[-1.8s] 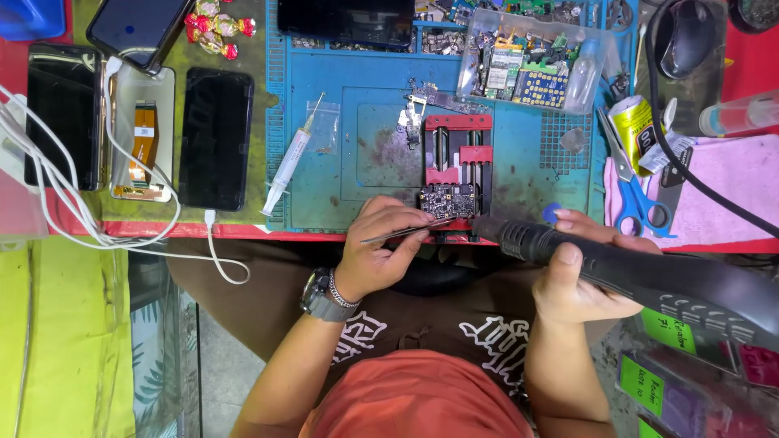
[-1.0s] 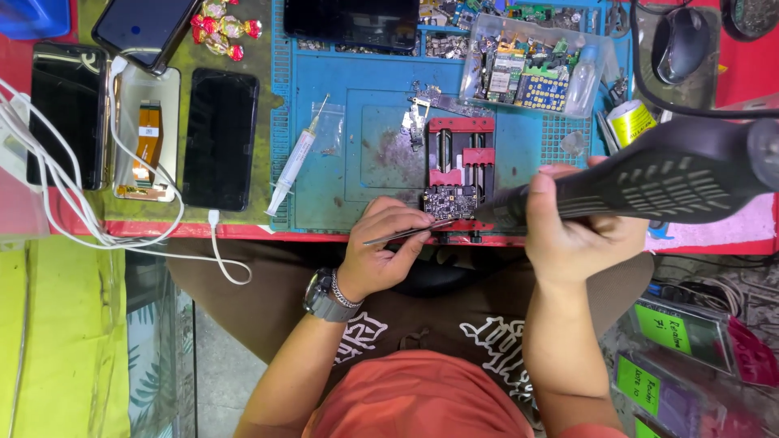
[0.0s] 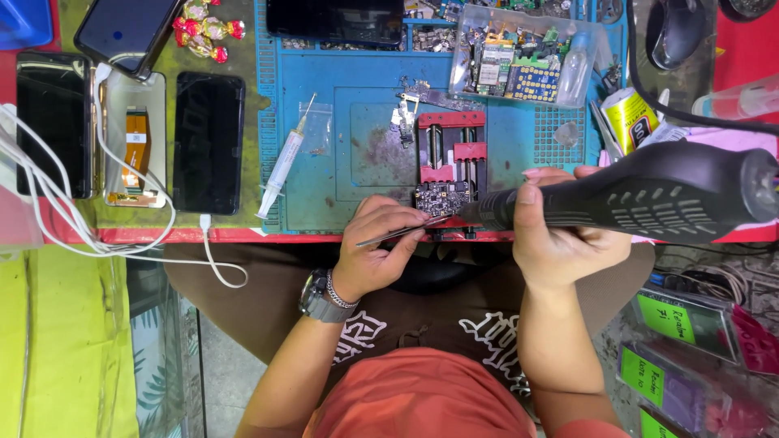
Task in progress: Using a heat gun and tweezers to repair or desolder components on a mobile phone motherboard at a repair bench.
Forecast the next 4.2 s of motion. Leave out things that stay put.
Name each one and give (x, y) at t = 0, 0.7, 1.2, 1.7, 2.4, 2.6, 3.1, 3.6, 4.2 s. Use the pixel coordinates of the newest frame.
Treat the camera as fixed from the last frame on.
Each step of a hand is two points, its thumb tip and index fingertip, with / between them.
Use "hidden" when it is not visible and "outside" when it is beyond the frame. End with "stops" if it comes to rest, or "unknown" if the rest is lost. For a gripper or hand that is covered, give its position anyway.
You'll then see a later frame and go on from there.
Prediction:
black hot air gun: (621, 198) (635, 209) (630, 161) (630, 191) (618, 215) (608, 195) (629, 205) (638, 209) (620, 203)
right hand: (523, 182)/(573, 170) (582, 191)/(618, 185) (552, 157)/(593, 148) (554, 180)/(596, 171) (518, 194)/(572, 182) (504, 177)/(557, 167) (559, 192)/(600, 179) (572, 196)/(614, 187) (528, 185)/(577, 174)

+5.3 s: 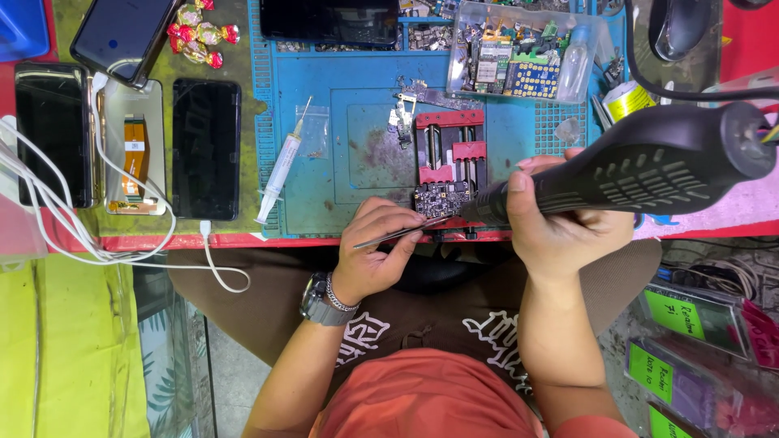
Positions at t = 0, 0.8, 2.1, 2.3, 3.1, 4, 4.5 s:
black hot air gun: (609, 176) (604, 173) (592, 167) (597, 165) (600, 170) (610, 176) (622, 185)
right hand: (511, 169)/(560, 154) (518, 171)/(560, 162) (509, 166)/(519, 180) (514, 165)/(532, 174) (514, 166)/(535, 176) (526, 169)/(546, 179) (530, 175)/(570, 166)

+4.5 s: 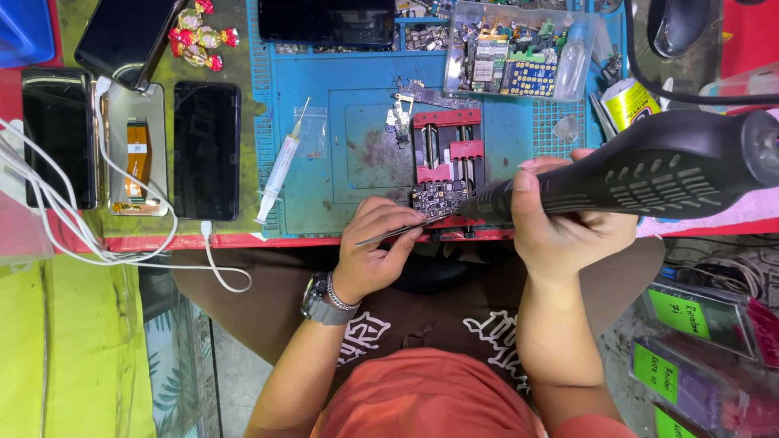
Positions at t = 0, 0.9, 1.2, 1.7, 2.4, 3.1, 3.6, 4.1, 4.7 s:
black hot air gun: (618, 180) (616, 182) (619, 183) (631, 183) (629, 195) (627, 225) (626, 223) (618, 215) (580, 194)
right hand: (526, 172)/(567, 162) (525, 174)/(553, 174) (525, 174)/(554, 174) (555, 174)/(602, 166) (554, 183)/(597, 173) (560, 204)/(611, 197) (559, 205)/(609, 196) (551, 199)/(601, 190) (523, 179)/(573, 166)

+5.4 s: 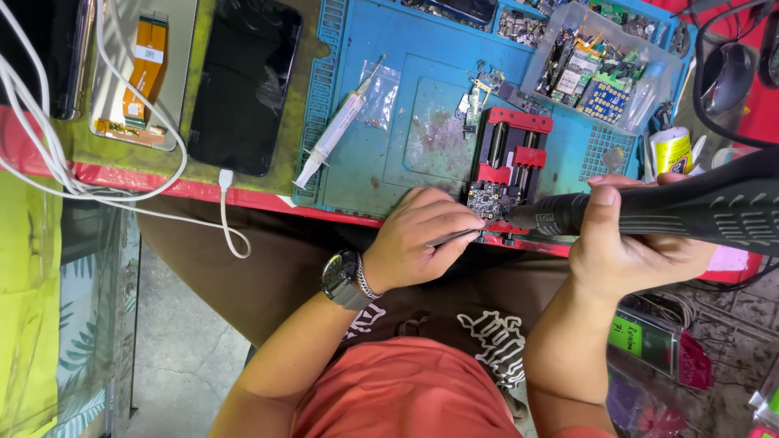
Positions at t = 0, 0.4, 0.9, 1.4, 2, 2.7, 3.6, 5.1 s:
black hot air gun: (655, 209) (654, 198) (653, 143) (649, 140) (641, 138) (637, 137) (641, 136) (646, 133)
right hand: (614, 189)/(669, 189) (611, 175)/(662, 175) (587, 139)/(633, 141) (586, 137)/(628, 142) (579, 133)/(620, 143) (572, 135)/(606, 152) (576, 134)/(617, 144) (583, 127)/(631, 145)

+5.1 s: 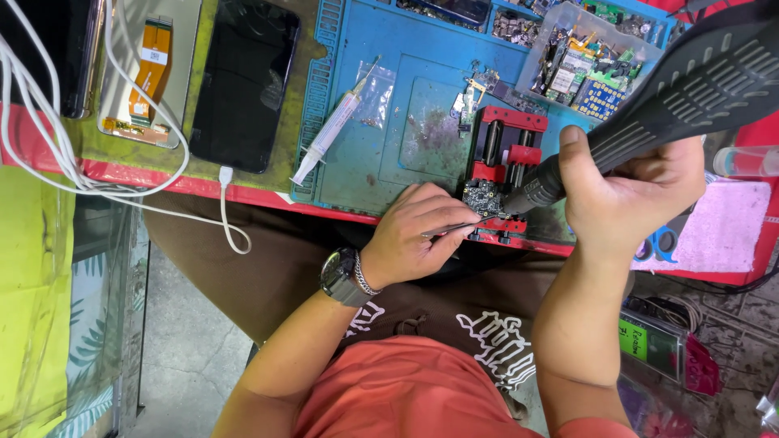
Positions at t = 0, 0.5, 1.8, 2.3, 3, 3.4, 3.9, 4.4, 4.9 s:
right hand: (572, 123)/(619, 140) (571, 123)/(607, 141) (568, 132)/(607, 145) (567, 130)/(604, 146) (574, 131)/(619, 144) stops

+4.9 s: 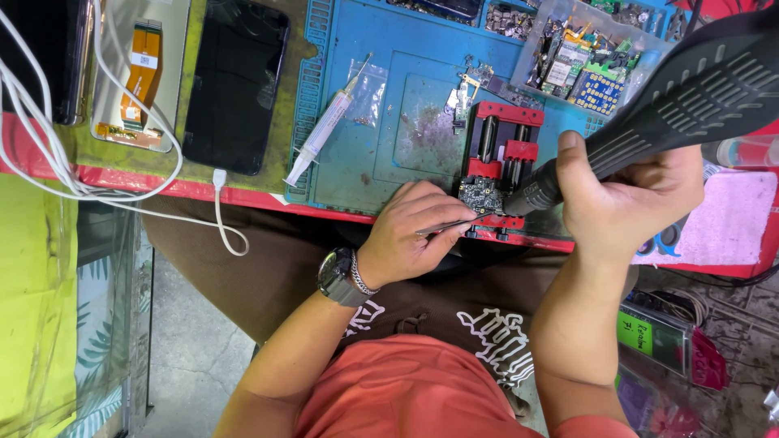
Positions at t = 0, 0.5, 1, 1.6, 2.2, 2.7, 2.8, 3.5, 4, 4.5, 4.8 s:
black hot air gun: (633, 131) (632, 134) (633, 139) (642, 146) (595, 76) (566, 77) (565, 76) (561, 77) (563, 81) (567, 83) (567, 88)
right hand: (572, 129)/(614, 141) (571, 128)/(611, 144) (569, 133)/(607, 147) (581, 139)/(627, 148) (529, 89)/(574, 104) (512, 91)/(558, 100) (509, 91)/(553, 100) (510, 98)/(552, 104) (513, 103)/(555, 117) stops

